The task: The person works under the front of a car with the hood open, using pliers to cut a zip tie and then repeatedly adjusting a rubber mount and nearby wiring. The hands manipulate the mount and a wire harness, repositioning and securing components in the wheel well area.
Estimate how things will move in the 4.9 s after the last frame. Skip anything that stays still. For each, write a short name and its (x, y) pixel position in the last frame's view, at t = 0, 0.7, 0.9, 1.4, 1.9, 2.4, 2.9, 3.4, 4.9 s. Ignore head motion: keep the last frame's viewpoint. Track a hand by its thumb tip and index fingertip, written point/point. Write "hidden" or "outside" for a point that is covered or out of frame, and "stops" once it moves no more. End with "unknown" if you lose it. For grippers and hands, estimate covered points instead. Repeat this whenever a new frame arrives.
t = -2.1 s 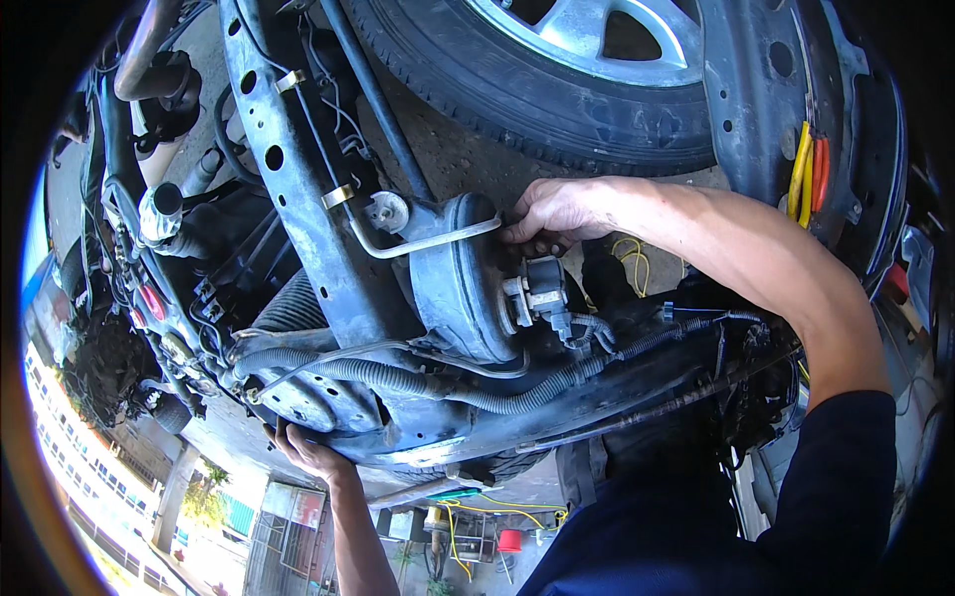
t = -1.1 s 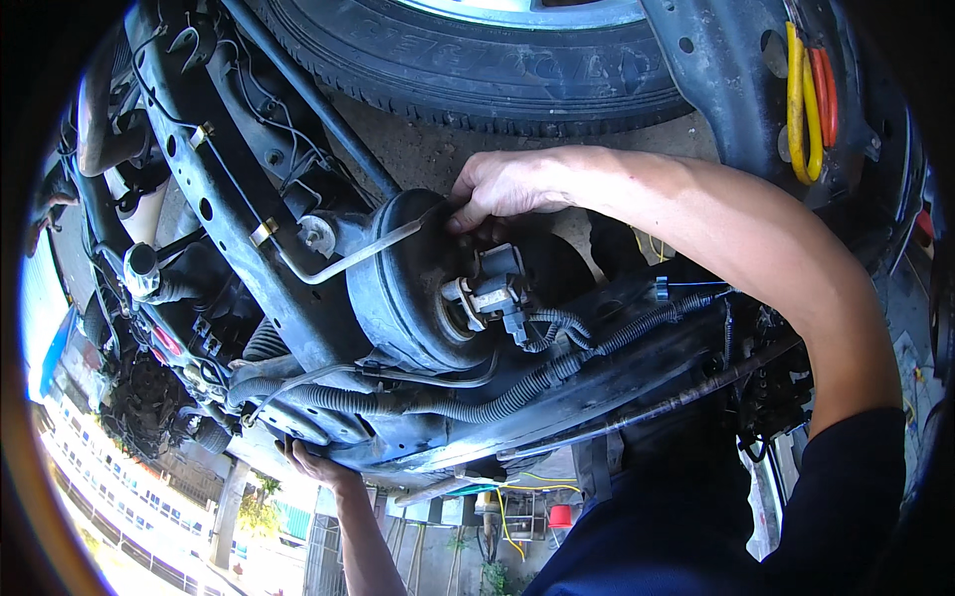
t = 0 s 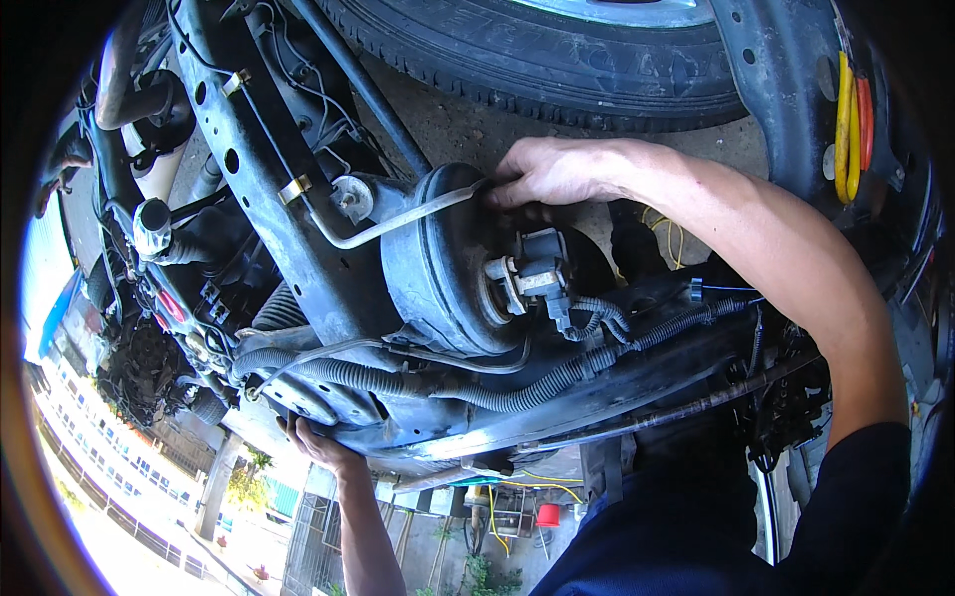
thin black hose with grey sleeve: (418, 213) (418, 220) (420, 216) (425, 226) (428, 230) (429, 228) (429, 226) (433, 227) (430, 241)

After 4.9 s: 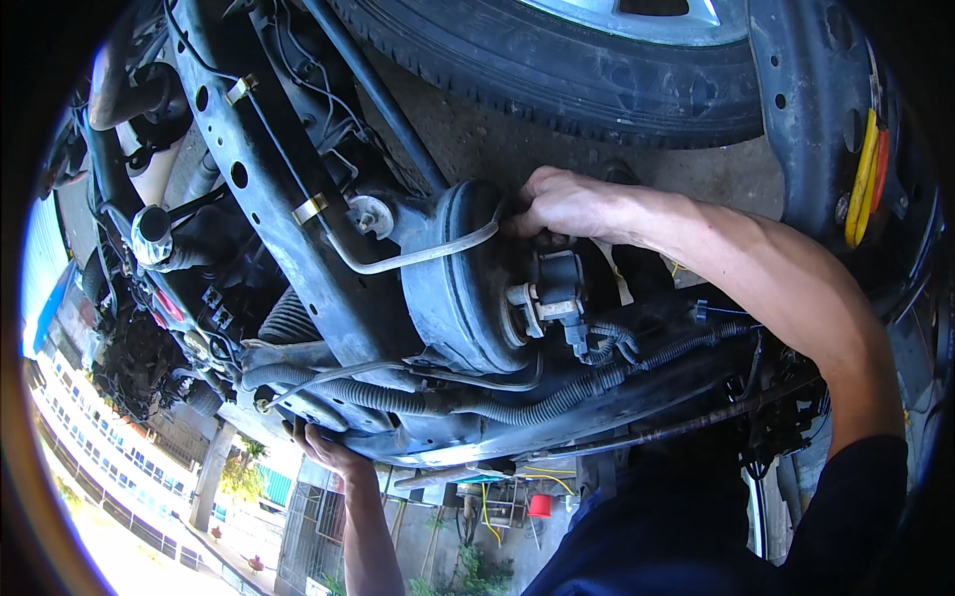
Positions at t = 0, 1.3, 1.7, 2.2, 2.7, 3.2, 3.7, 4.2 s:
thin black hose with grey sleeve: (442, 252) (443, 246) (446, 244) (443, 243) (436, 246) (439, 247) (451, 245) (417, 248)
left hand: (309, 426)/(296, 411) (308, 426)/(302, 415) (311, 428)/(299, 414) (327, 428)/(300, 422) (307, 433)/(304, 412) (324, 429)/(307, 419) (340, 419)/(304, 423) (316, 424)/(304, 411)
right hand: (507, 230)/(518, 234) (508, 236)/(524, 245) (513, 238)/(522, 247) (512, 236)/(525, 247) (515, 227)/(521, 239) (511, 221)/(519, 234) (504, 230)/(512, 238) (537, 223)/(537, 197)

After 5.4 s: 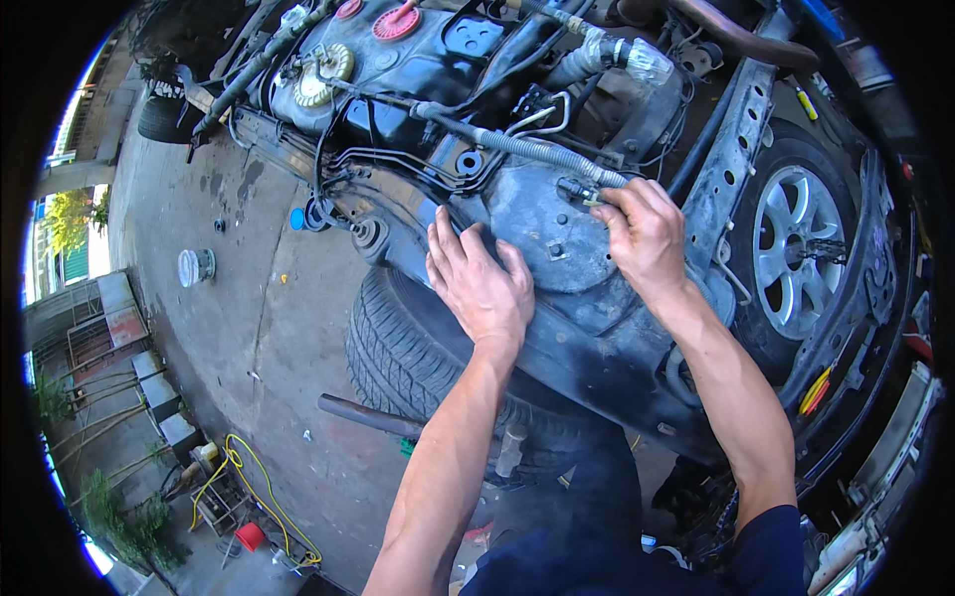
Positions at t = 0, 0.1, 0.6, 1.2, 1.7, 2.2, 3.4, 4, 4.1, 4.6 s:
right hand: (602, 211)/(608, 197) (599, 211)/(607, 196) (594, 212)/(603, 196) (601, 218)/(610, 202) (582, 212)/(594, 191) (585, 214)/(599, 193) (584, 216)/(598, 192) (585, 221)/(591, 193) (620, 257)/(647, 214) (723, 533)/(752, 517)

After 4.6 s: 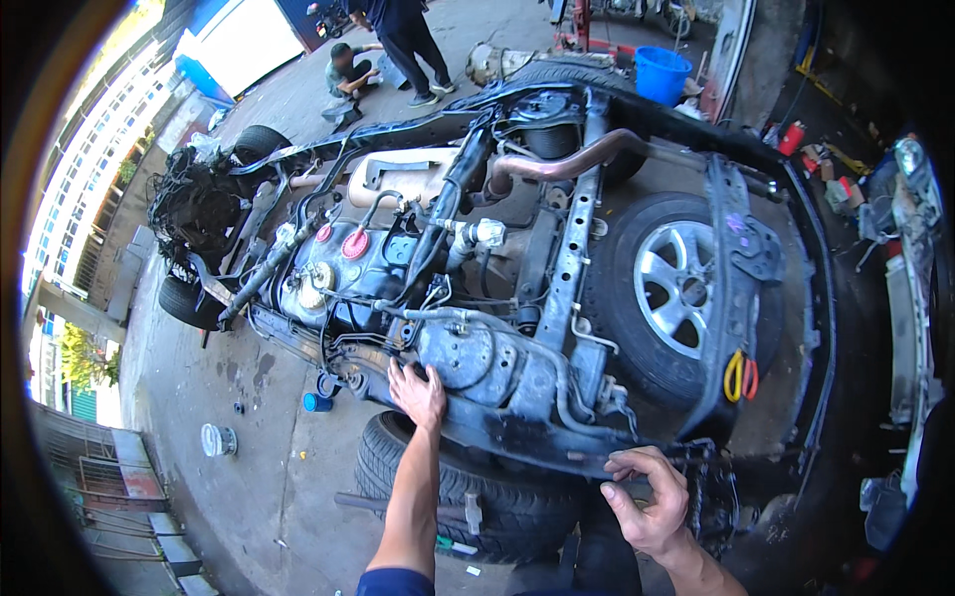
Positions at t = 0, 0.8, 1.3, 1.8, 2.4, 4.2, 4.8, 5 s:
thin black hose with grey sleeve: (597, 340) (597, 340) (597, 340) (597, 340) (597, 340) (575, 366) stops
right hand: (607, 485)/(618, 460) outside outside outside (654, 483)/(660, 469) (589, 383)/(584, 393) stops

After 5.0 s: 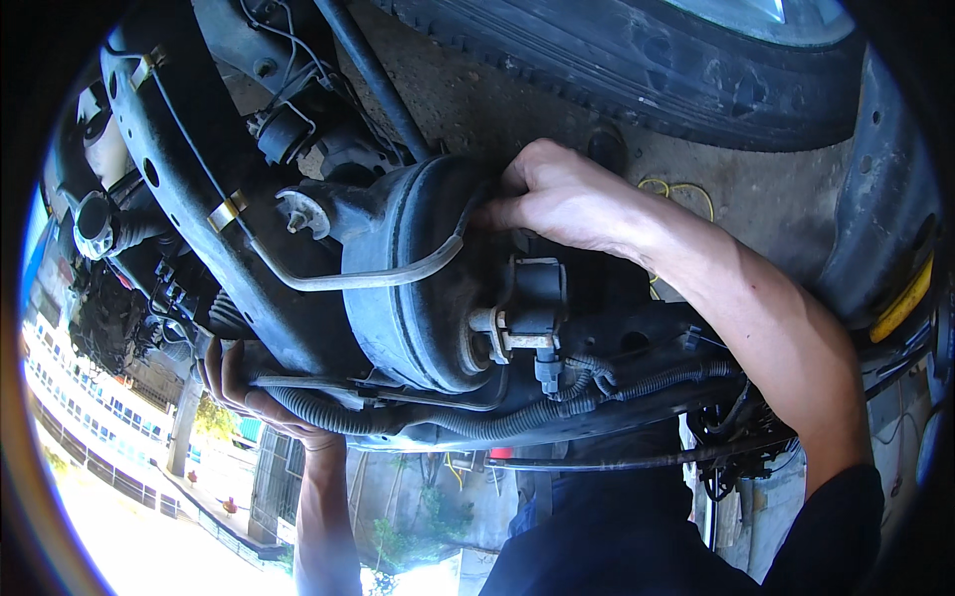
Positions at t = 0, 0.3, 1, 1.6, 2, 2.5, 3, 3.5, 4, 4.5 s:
thin black hose with grey sleeve: (388, 277) (378, 290) (340, 284) (313, 286) (332, 277) (345, 273) (360, 277) (363, 273) (365, 278) (386, 307)
left hand: (302, 378)/(233, 342) (313, 369)/(230, 344) (309, 390)/(229, 340) (316, 380)/(231, 343) (315, 371)/(230, 340) (313, 376)/(229, 342) (313, 375)/(231, 342) (315, 372)/(231, 343) (322, 369)/(232, 344) (324, 373)/(235, 352)
right hand: (481, 221)/(495, 220) (477, 223)/(488, 217) (457, 213)/(475, 209) (449, 210)/(469, 194) (498, 237)/(485, 213) (512, 236)/(500, 232) (525, 231)/(526, 231) (527, 216)/(515, 207) (471, 214)/(489, 216) (490, 204)/(493, 197)

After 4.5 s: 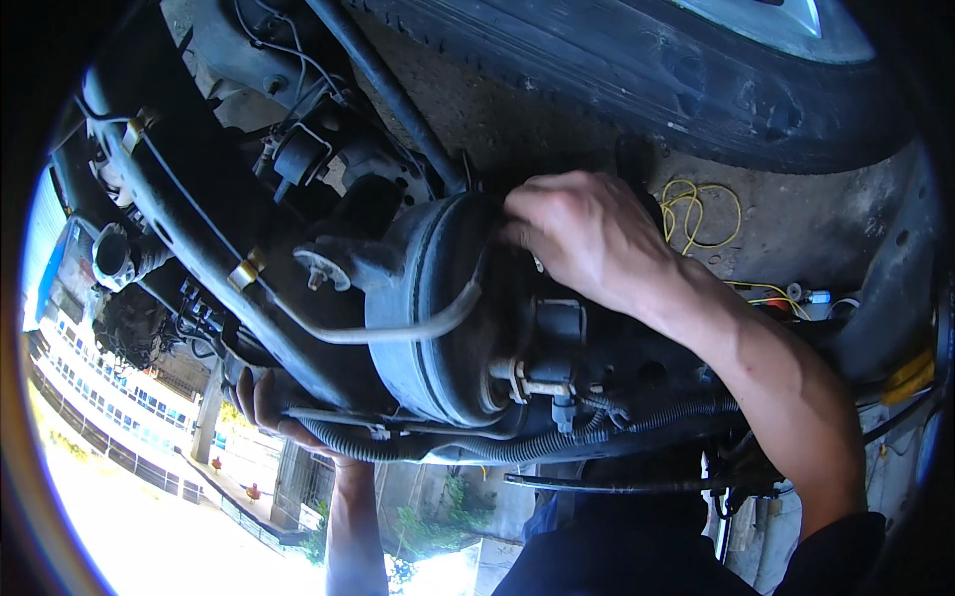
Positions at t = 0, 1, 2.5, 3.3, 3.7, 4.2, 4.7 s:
thin black hose with grey sleeve: (410, 334) (469, 334) (432, 354) (410, 334) (414, 323) (408, 323) (384, 325)
right hand: (513, 232)/(516, 224) (532, 271)/(526, 245) (528, 258)/(505, 249) (511, 242)/(522, 251) (496, 237)/(519, 250) (496, 244)/(520, 251) (518, 236)/(532, 228)

